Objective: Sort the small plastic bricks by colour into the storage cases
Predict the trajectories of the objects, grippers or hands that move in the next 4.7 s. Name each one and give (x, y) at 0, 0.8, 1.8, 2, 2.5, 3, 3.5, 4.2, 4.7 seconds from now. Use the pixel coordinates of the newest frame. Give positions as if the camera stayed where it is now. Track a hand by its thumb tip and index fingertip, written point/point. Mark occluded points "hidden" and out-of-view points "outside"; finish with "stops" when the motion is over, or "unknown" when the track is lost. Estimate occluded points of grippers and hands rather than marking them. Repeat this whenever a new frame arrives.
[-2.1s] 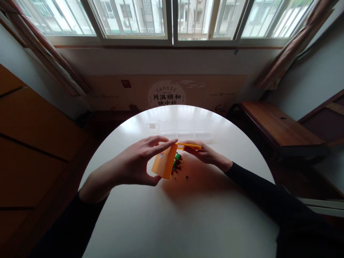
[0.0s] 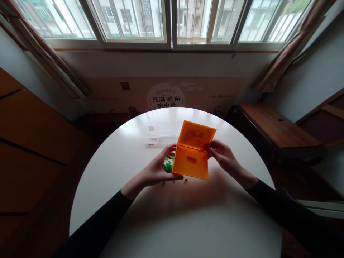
orange hinged plastic case: (194, 150) (224, 131) (209, 131) stops
pile of small coloured bricks: (169, 165) (169, 165) (169, 165) (169, 165) (169, 165) (170, 164) (171, 165) (148, 172) (119, 183)
left hand: (184, 180)/(181, 145) (156, 148)/(156, 141) (147, 145)/(146, 140) (148, 145)/(146, 140) (148, 144)/(146, 138) (167, 186)/(166, 151) (173, 174)/(173, 152) (120, 170)/(122, 160) (102, 166)/(106, 159)
right hand: (206, 148)/(204, 147) (228, 127)/(228, 126) (216, 126)/(216, 123) (216, 126)/(216, 125) (214, 134)/(215, 126) (185, 197)/(179, 155) (173, 176)/(171, 153) (142, 179)/(141, 162) (109, 193)/(112, 170)

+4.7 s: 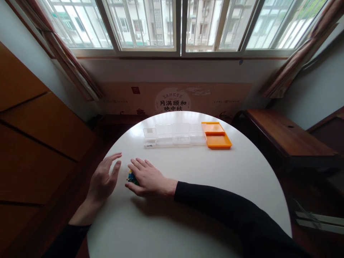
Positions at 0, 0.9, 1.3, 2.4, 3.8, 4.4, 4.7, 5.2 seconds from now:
pile of small coloured bricks: (133, 178) (144, 174) (144, 174) (145, 174) (196, 167) (192, 168) (196, 164) (196, 164)
left hand: (120, 162)/(122, 156) (196, 181)/(193, 157) (196, 181)/(191, 159) (146, 186)/(145, 158) (193, 179)/(195, 154) (187, 172)/(187, 165) (187, 167)/(187, 167) (189, 164)/(189, 163)
right hand: (125, 186)/(127, 166) (203, 175)/(203, 153) unknown

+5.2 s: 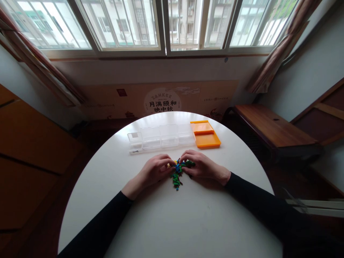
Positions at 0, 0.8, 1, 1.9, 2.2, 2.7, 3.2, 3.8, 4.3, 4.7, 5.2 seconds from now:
small green brick: hidden hidden hidden hidden hidden (181, 154) (184, 152) (203, 137) (200, 142) stops
left hand: (175, 169)/(175, 168) (162, 175)/(166, 170) (156, 181)/(160, 172) (166, 168)/(170, 169) (169, 160)/(172, 160) (168, 163)/(170, 163) (172, 157)/(171, 158) (166, 158)/(166, 161) (167, 160)/(167, 162) (169, 162)/(169, 164) (169, 163)/(170, 165)
right hand: (184, 169)/(180, 166) (184, 168)/(183, 167) (183, 168)/(183, 167) (185, 160)/(184, 158) (185, 158)/(184, 156) (184, 156)/(182, 157) (186, 155)/(184, 155) (205, 137)/(204, 138) (205, 139)/(202, 139) (192, 161)/(187, 161) (190, 161)/(188, 162)

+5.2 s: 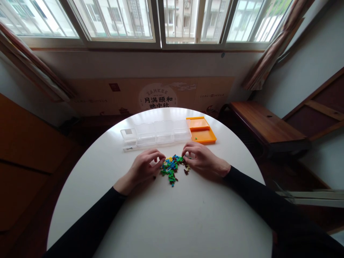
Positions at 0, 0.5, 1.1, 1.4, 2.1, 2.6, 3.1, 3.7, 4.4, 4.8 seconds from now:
small green brick: (183, 156) (183, 152) (200, 136) stops
small green brick: hidden hidden hidden hidden hidden hidden (172, 160) (185, 143) (201, 138) (200, 138)
left hand: (164, 160)/(165, 161) (164, 160)/(165, 162) (164, 160)/(165, 162) (165, 162)/(166, 162) (165, 160)/(166, 161) (172, 164)/(173, 162) (171, 163)/(170, 161) (165, 158)/(166, 157) (159, 179)/(158, 173) (154, 180)/(156, 172)
right hand: (186, 158)/(183, 159) (185, 154)/(184, 155) (201, 136)/(200, 134) (192, 154)/(191, 155) (188, 156)/(186, 157) (176, 162)/(176, 163) (175, 163)/(174, 160) (188, 144)/(188, 144) (201, 137)/(201, 138) (197, 141)/(197, 143)

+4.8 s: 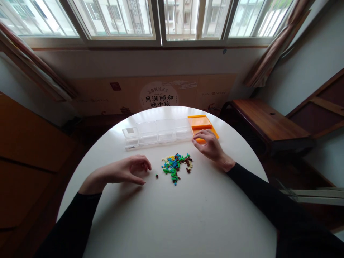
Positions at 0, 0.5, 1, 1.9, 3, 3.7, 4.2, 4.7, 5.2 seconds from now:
small green brick: hidden hidden hidden hidden (183, 153) (185, 146) (197, 137) stops
left hand: (147, 181)/(150, 172) (157, 176)/(154, 172) (159, 168)/(156, 169) (156, 165)/(155, 167) (155, 165)/(155, 167) (156, 165)/(155, 168) (156, 164)/(156, 167) (160, 172)/(161, 172) (164, 175)/(164, 176)
right hand: (193, 140)/(194, 142) (185, 152)/(185, 154) (188, 156)/(185, 157) (186, 152)/(186, 153) (188, 153)/(185, 155) (188, 146)/(187, 147) (200, 134)/(199, 135) (177, 165)/(175, 166) (168, 180)/(169, 176)

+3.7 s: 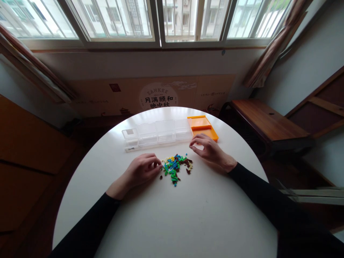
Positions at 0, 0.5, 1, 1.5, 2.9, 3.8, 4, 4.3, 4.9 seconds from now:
small green brick: (190, 146) (200, 138) stops
small green brick: hidden hidden hidden hidden (176, 158) (202, 135) stops
left hand: (161, 165)/(160, 168) (160, 165)/(160, 168) (165, 172)/(165, 172) (169, 176)/(169, 176) (167, 166)/(168, 163) (163, 169)/(166, 169) stops
right hand: (192, 146)/(191, 148) (203, 135)/(202, 136) (182, 165)/(180, 166) (173, 180)/(174, 176) (176, 161)/(177, 160) (199, 136)/(199, 138) (194, 141)/(194, 142) (188, 149)/(186, 148) (177, 168)/(174, 167)

